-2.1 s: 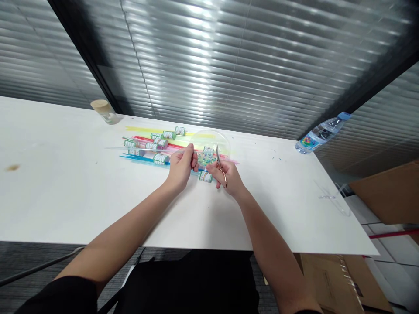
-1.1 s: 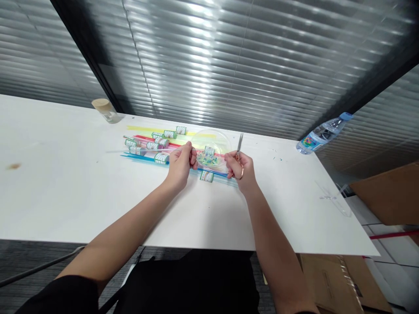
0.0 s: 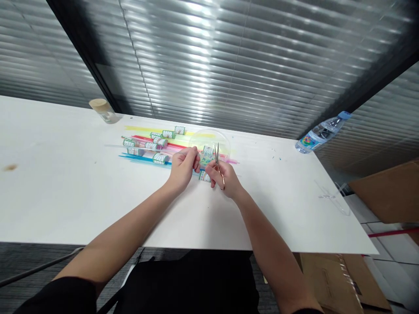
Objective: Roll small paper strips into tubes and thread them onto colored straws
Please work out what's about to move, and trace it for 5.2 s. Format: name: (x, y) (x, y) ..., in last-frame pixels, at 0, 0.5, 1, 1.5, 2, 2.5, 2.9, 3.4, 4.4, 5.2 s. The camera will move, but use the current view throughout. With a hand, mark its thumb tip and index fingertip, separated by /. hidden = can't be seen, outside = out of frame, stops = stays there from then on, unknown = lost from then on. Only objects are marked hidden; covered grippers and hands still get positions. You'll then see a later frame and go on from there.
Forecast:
rose-gold scissors: (218, 166) (218, 166) (216, 167) (206, 172) (206, 172) (206, 172) (205, 173) (206, 174) (207, 174) (221, 162)
long clear plastic straw: (162, 150) (162, 149) (149, 165) (141, 171) (150, 171) (151, 170) (151, 172) (151, 173) (154, 172) (157, 170)
left hand: (199, 147)/(197, 162) (198, 148)/(195, 164) (199, 151)/(198, 152) (191, 144)/(210, 146) (198, 154)/(208, 146) (199, 158)/(208, 147) (198, 158)/(208, 147) (198, 160)/(208, 147) (196, 158)/(207, 149) (199, 157)/(208, 146)
right hand: (203, 169)/(208, 173) (201, 170)/(209, 173) (202, 170)/(210, 177) (191, 181)/(204, 186) (190, 184)/(203, 186) (190, 184)/(204, 186) (189, 184)/(205, 187) (190, 184)/(206, 187) (190, 184)/(205, 186) (208, 168)/(207, 162)

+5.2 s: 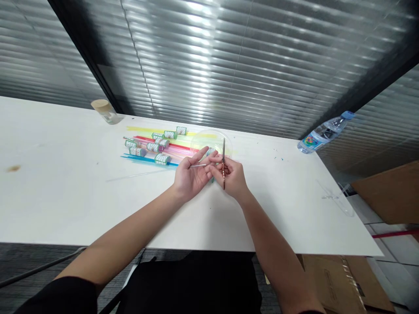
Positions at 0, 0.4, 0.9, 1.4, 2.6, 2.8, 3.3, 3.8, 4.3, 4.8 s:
rose-gold scissors: (223, 162) (227, 161) (232, 158) (225, 162) (218, 169) stops
long clear plastic straw: (159, 171) (155, 170) (140, 197) (147, 184) (158, 162) (158, 161) stops
left hand: (201, 158)/(210, 146) (205, 161)/(214, 144) (195, 148)/(206, 150) (205, 156)/(210, 152) (202, 150)/(194, 169) (202, 150)/(194, 170) (202, 150)/(192, 169) stops
right hand: (210, 169)/(209, 162) (212, 165)/(214, 165) (220, 158)/(221, 159) (208, 166)/(210, 167) (201, 175)/(208, 176) (202, 175)/(209, 176) (200, 173)/(212, 178) stops

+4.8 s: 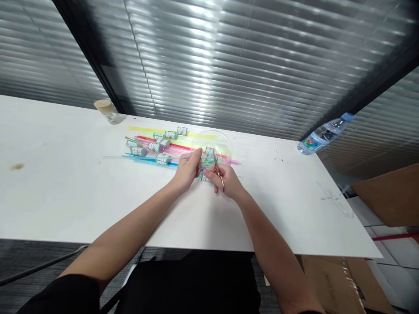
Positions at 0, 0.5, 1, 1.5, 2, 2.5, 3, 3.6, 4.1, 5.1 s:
left hand: (202, 148)/(193, 167) (201, 147)/(193, 164) (204, 149)/(193, 166) (207, 152)/(196, 169) stops

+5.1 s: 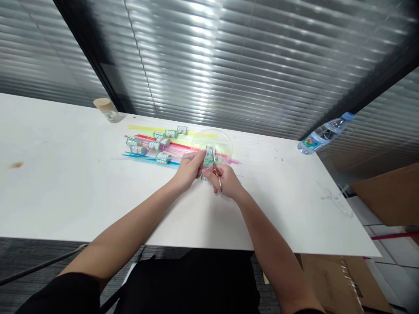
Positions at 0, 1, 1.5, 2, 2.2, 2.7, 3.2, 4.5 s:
rose-gold scissors: (215, 169) (233, 158) (219, 167) stops
long clear plastic straw: (163, 158) (172, 154) stops
left hand: (207, 152)/(197, 168) (203, 143)/(193, 165) (196, 141)/(187, 161) (205, 148)/(192, 164) stops
right hand: (199, 174)/(212, 179) (217, 158)/(222, 164) (204, 173)/(213, 177) stops

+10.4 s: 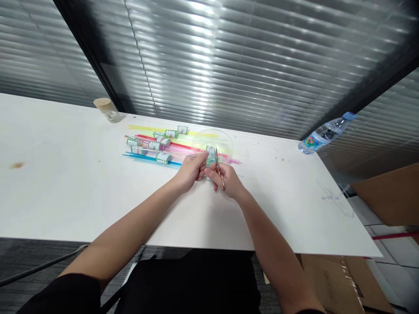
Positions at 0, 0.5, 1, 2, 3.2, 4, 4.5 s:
rose-gold scissors: (218, 167) (218, 168) (218, 168) (217, 168) (223, 163) (232, 159) (220, 166)
long clear plastic straw: (172, 153) (173, 154) (174, 154) (174, 155) (175, 155) (181, 153) (179, 152)
left hand: (211, 152)/(198, 167) (211, 152)/(197, 168) (210, 152)/(196, 166) (210, 151)/(196, 166) (211, 152)/(196, 166) (206, 145)/(197, 164) (200, 143)/(194, 161)
right hand: (202, 172)/(210, 176) (203, 173)/(210, 176) (202, 173)/(214, 177) (202, 174)/(213, 177) (207, 165)/(215, 171) (217, 159)/(221, 166) (204, 172)/(212, 175)

